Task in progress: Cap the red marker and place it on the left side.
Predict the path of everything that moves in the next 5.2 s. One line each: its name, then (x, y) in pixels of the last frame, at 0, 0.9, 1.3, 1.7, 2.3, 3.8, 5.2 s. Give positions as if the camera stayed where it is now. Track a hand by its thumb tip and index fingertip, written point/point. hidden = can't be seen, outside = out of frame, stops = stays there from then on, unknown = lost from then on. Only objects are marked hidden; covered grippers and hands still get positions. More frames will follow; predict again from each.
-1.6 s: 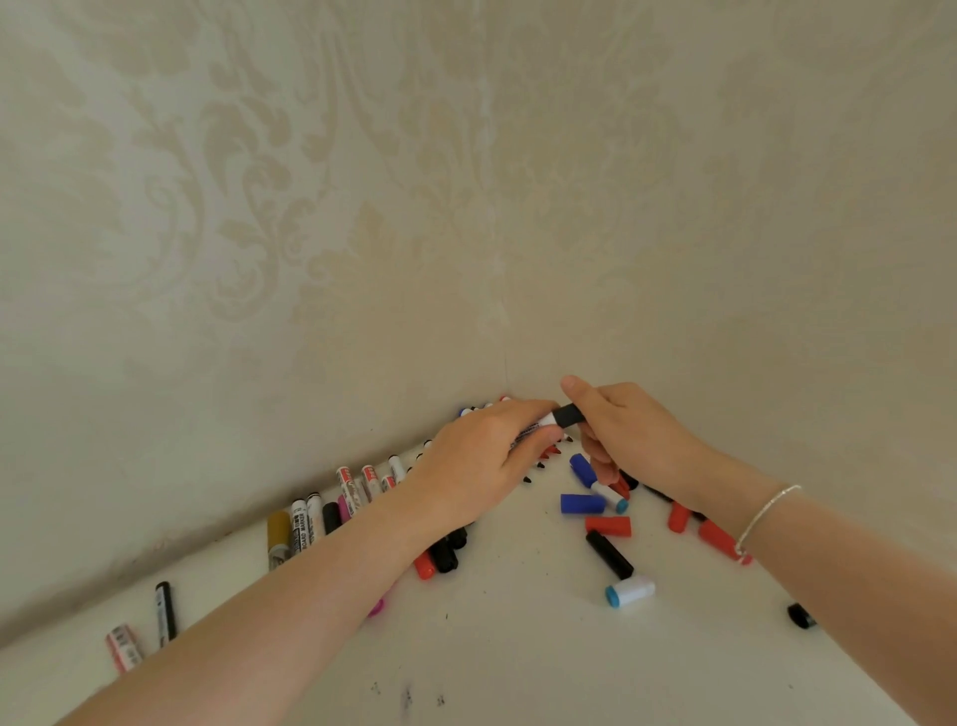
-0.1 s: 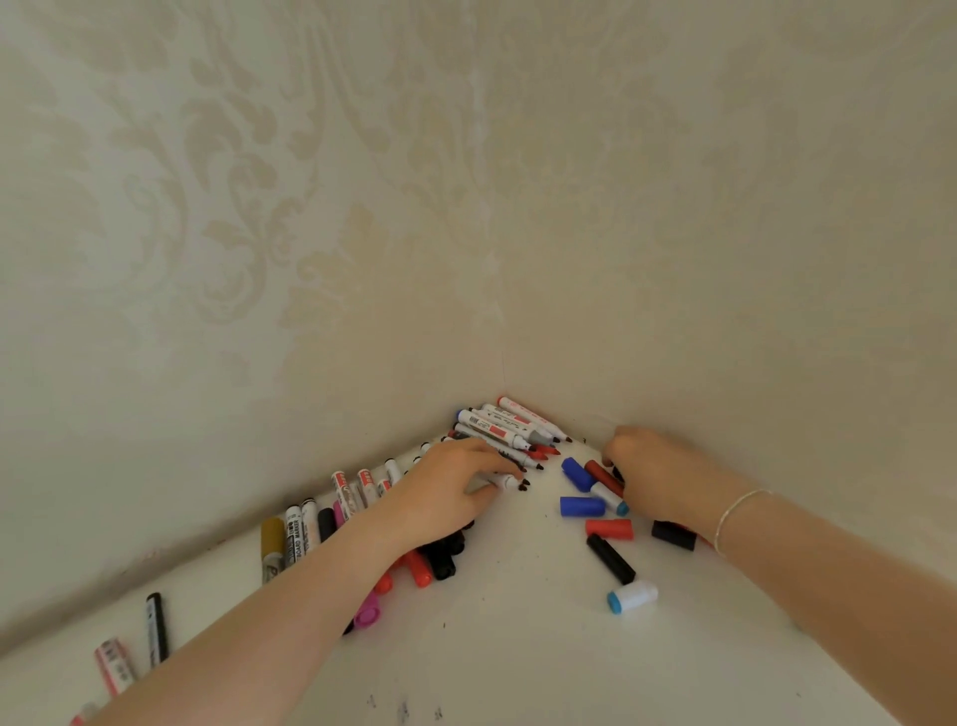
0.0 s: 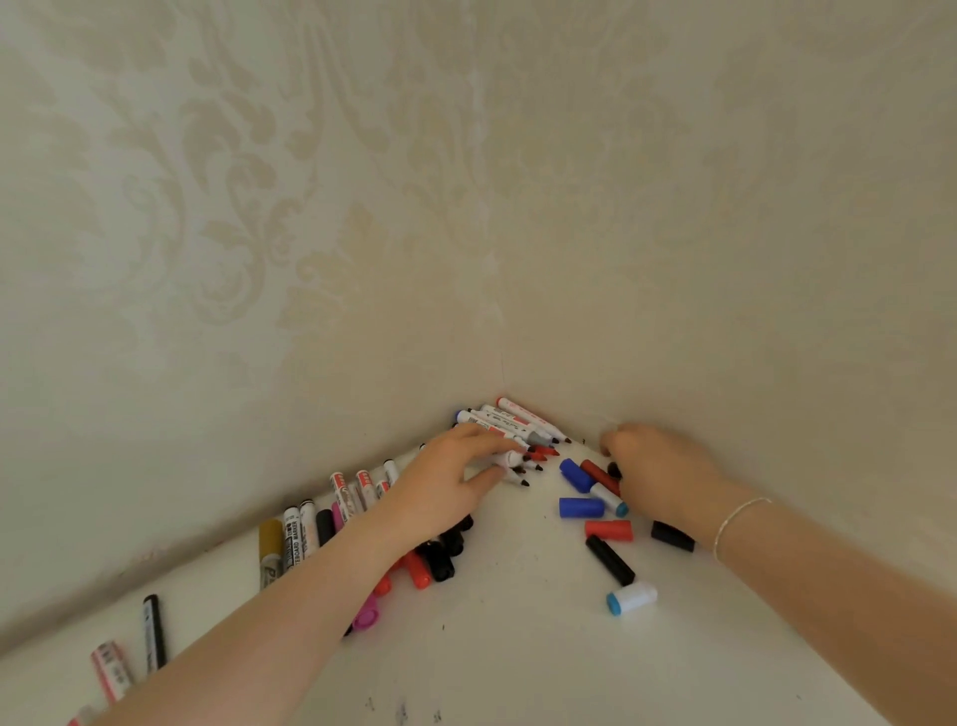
white black-tipped marker: (496, 460) (496, 424) (494, 419) (489, 419) (497, 433) hidden (474, 503)
black marker cap: hidden (548, 395) (565, 380) (546, 395) (535, 405) (493, 525) (493, 525)
white black-tipped marker: hidden hidden hidden hidden hidden (501, 472) (526, 418)
black marker cap: (673, 536) (673, 536) (673, 536) (673, 536) (673, 536) (679, 538) (564, 379)
left hand: (506, 466)/(524, 447) (511, 422)/(524, 407) (507, 419)/(520, 405) (503, 417)/(516, 405) (518, 426)/(525, 420) (495, 460)/(506, 450) (542, 396)/(555, 403)
right hand: (626, 472)/(607, 449) (560, 387)/(537, 381) (563, 377)/(569, 361) (537, 411)/(540, 387) (537, 410)/(520, 404) (666, 536)/(654, 517) (564, 381)/(559, 367)

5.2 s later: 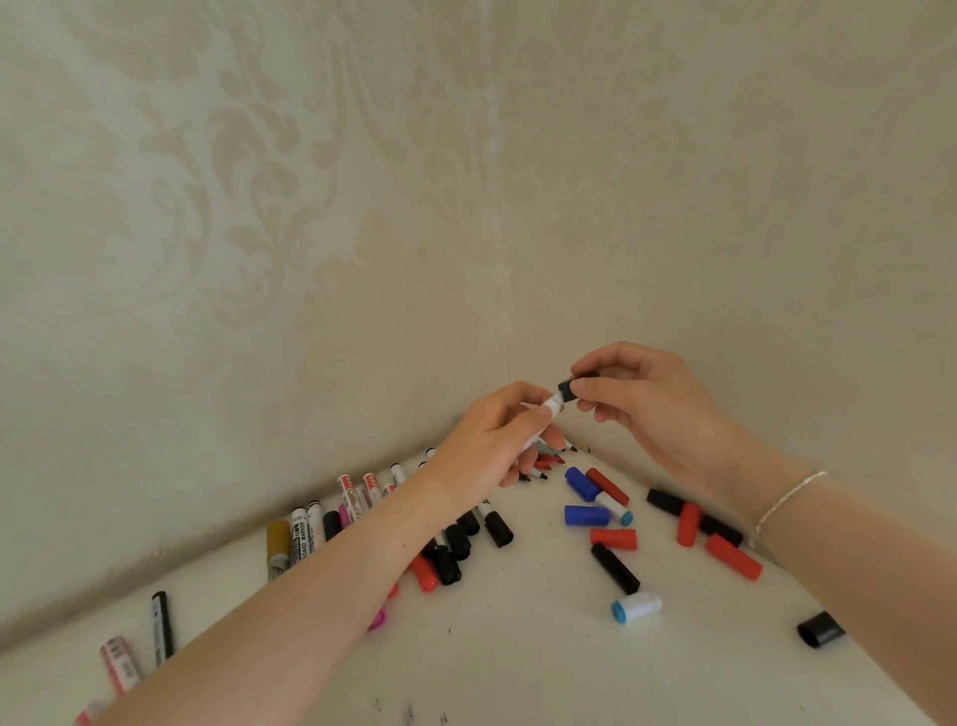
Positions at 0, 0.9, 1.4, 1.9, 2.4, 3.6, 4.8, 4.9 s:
white black-tipped marker: (535, 425) (525, 428) (521, 457) (549, 453) (540, 456) (526, 439) (561, 448) (560, 444)
black marker cap: (665, 501) (665, 501) (665, 501) hidden hidden (559, 420) (591, 444) (586, 440)
black marker cap: (576, 388) (561, 403) (614, 481) (659, 549) stops
large red cap: (733, 557) (733, 557) (733, 557) (733, 557) (715, 578) (725, 667) stops
left hand: (552, 404)/(564, 411) (547, 422)/(559, 427) (536, 455)/(528, 460) (554, 449)/(567, 460) (545, 454)/(557, 457) (543, 428)/(559, 441) (579, 450)/(570, 439) (577, 444)/(565, 440)
right hand: (573, 390)/(569, 376) (557, 409)/(545, 402) (611, 454)/(614, 452) (663, 486)/(652, 473) (650, 486)/(634, 467) (569, 408)/(552, 405) (569, 414)/(588, 445) (570, 404)/(577, 437)

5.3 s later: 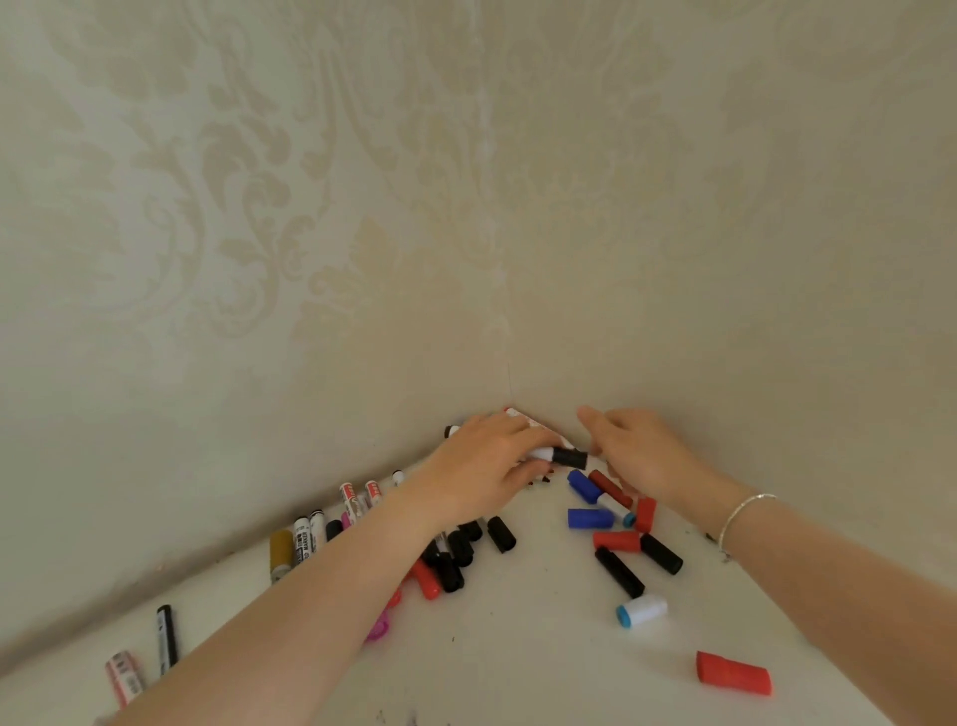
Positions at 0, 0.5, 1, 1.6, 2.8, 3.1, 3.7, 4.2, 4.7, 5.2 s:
black-barreled red marker: hidden (506, 468) (510, 471) (540, 407) (536, 458) (549, 465) (541, 467) (536, 456) (533, 467) (534, 467)
white black-tipped marker: (531, 452) (506, 501) hidden hidden hidden hidden hidden hidden hidden hidden
black marker cap: (570, 458) (527, 529) (513, 528) stops
long black cap with clip: (619, 572) (619, 572) (619, 572) (619, 572) (619, 572) (626, 578) (626, 398) (623, 391) (603, 410) (603, 413)
small red cap: (644, 513) (644, 513) (647, 509) (632, 431) (654, 499) stops
left hand: (545, 460)/(563, 444) (509, 505)/(537, 512) (500, 463)/(519, 454) (538, 388)/(542, 379) (539, 434)/(572, 452) (550, 442)/(584, 462) (549, 445)/(577, 450) (546, 440)/(571, 433) (542, 448)/(564, 447) (544, 451)/(568, 447)
right hand: (578, 406)/(589, 460) (630, 452)/(619, 459) (657, 494)/(635, 491) (626, 438)/(631, 435) (657, 496)/(642, 479) (606, 540)/(617, 535) (629, 404)/(626, 375) (622, 379)/(603, 375) (596, 384)/(583, 382) (602, 386)/(594, 383)

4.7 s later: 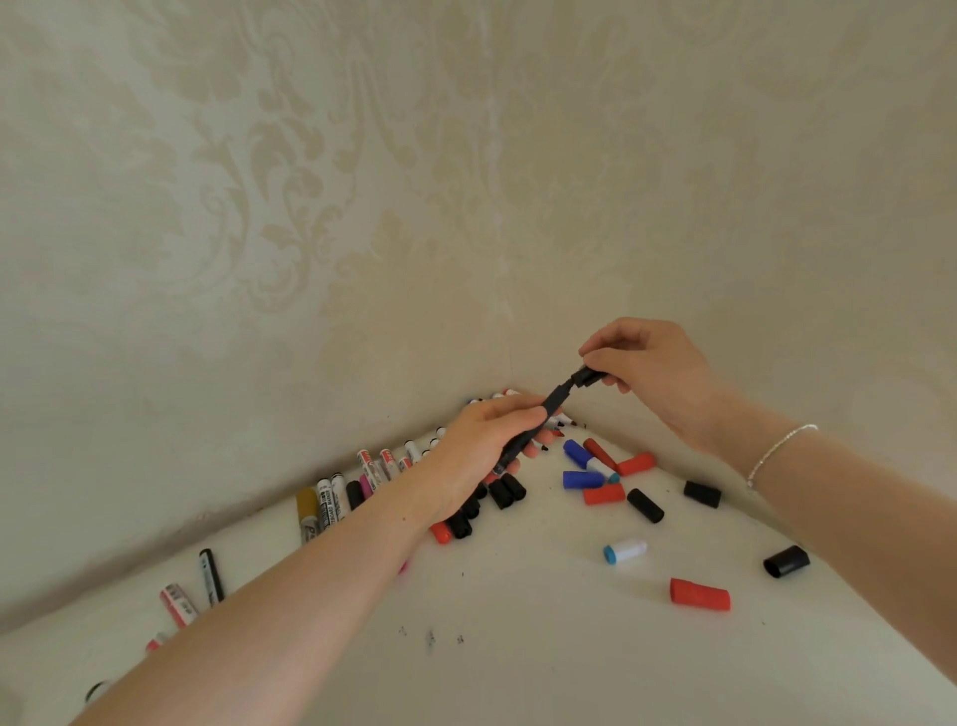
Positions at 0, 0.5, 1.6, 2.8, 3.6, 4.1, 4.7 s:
black-barreled red marker: (534, 424) (535, 425) (550, 446) (566, 439) (555, 442) (579, 431) (545, 443)
black marker cap: (644, 504) (644, 504) hidden (603, 421) (658, 459) (648, 511) (648, 511)
long black cap with clip: (594, 373) (594, 374) (615, 524) stops
left hand: (542, 409)/(561, 408) (543, 412)/(564, 409) (551, 435)/(568, 442) (582, 428)/(592, 431) (565, 441)/(570, 432) (574, 437)/(589, 432) (540, 437)/(566, 439)
right hand: (588, 355)/(577, 353) (594, 357)/(587, 354) (610, 490)/(616, 484) (606, 424)/(590, 415) (655, 461)/(657, 455) (690, 457)/(674, 461) (615, 445)/(601, 432)

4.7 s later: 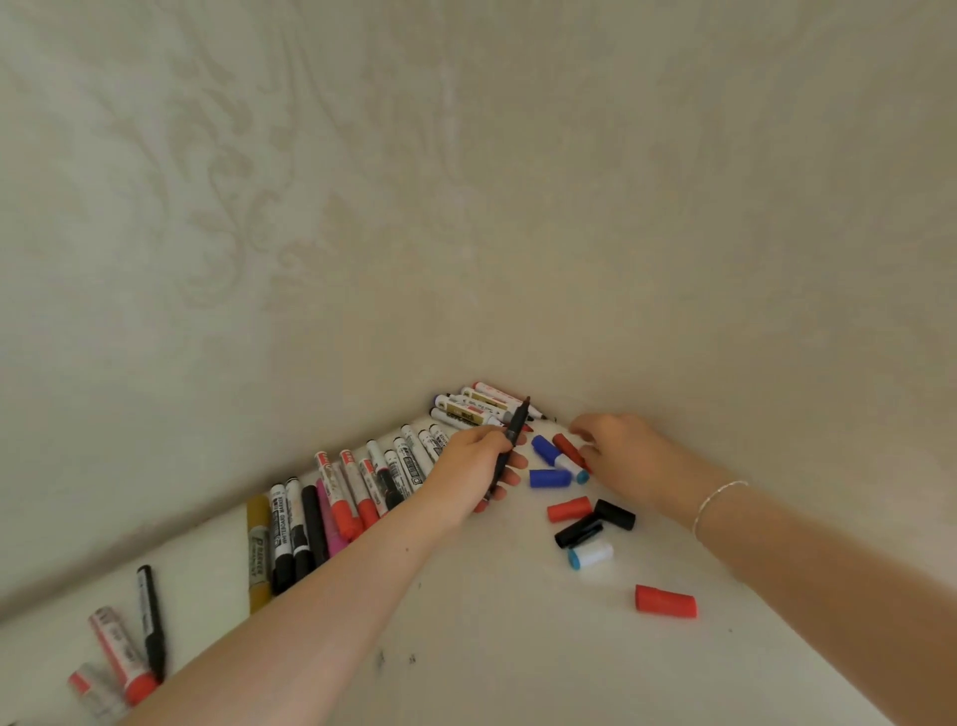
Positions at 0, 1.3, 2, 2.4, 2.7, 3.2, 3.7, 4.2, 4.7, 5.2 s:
black-barreled red marker: (508, 442) (501, 435) (415, 429) (406, 457) (395, 441) stops
dark red cap: (570, 451) (516, 404) (440, 439) (412, 474) hidden hidden hidden (408, 481) stops
black marker cap: (615, 515) (615, 515) (615, 515) (615, 515) (615, 515) (615, 515) (603, 508) (538, 333) (519, 354) (512, 370)
white black-tipped marker: hidden hidden hidden hidden hidden hidden (496, 408) (464, 397) (477, 403) (485, 398)
left hand: (502, 436)/(529, 437) (503, 406)/(521, 425) (401, 439)/(433, 424) (383, 445)/(421, 451) (479, 418)/(500, 417) (484, 429)/(494, 423) (507, 409)/(507, 405) (480, 358)/(502, 368) (498, 375)/(514, 383) (504, 385)/(511, 403)
right hand: (583, 441)/(570, 427) (517, 383)/(503, 394) (557, 379)/(544, 389) (568, 405)/(553, 411) (589, 413)/(565, 418) (597, 427)/(565, 435) (626, 528)/(614, 504) (551, 322)/(525, 327) (528, 336)/(502, 354) (518, 359)/(508, 353)

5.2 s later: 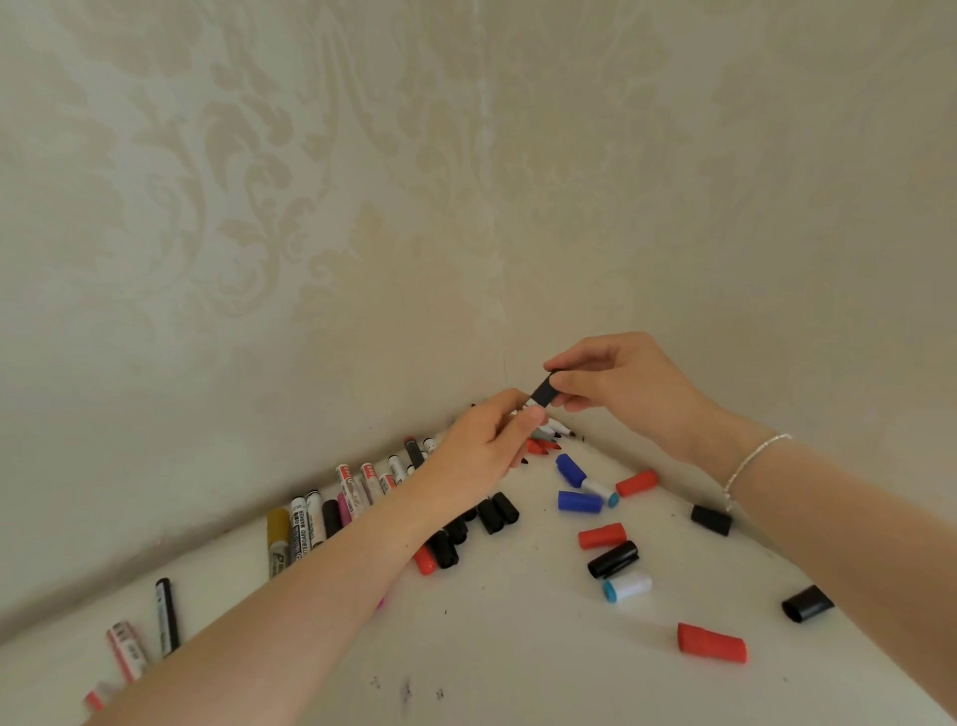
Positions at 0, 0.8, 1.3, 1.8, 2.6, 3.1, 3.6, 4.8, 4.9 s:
black marker cap: (547, 389) (635, 501) (652, 520) (669, 538) hidden hidden hidden hidden hidden
black marker cap: (710, 519) (710, 519) hidden hidden (593, 469) (587, 464) (598, 452) (586, 461) (583, 462)
white black-tipped marker: (517, 418) (565, 515) (572, 509) (547, 496) (540, 492) stops
left hand: (538, 405)/(544, 423) (586, 519)/(583, 508) (577, 520)/(583, 489) (554, 500)/(545, 465) (547, 491)/(545, 467) (543, 491)/(540, 462) (535, 487)/(530, 460) (542, 492)/(545, 470) (543, 492)/(544, 471)
right hand: (553, 377)/(543, 371) (651, 516)/(641, 501) (625, 548)/(604, 545) (711, 527)/(689, 497) (605, 469)/(585, 463) (595, 467)/(591, 453) (596, 469)/(587, 433) (587, 467)/(592, 456) (584, 471)/(591, 455)

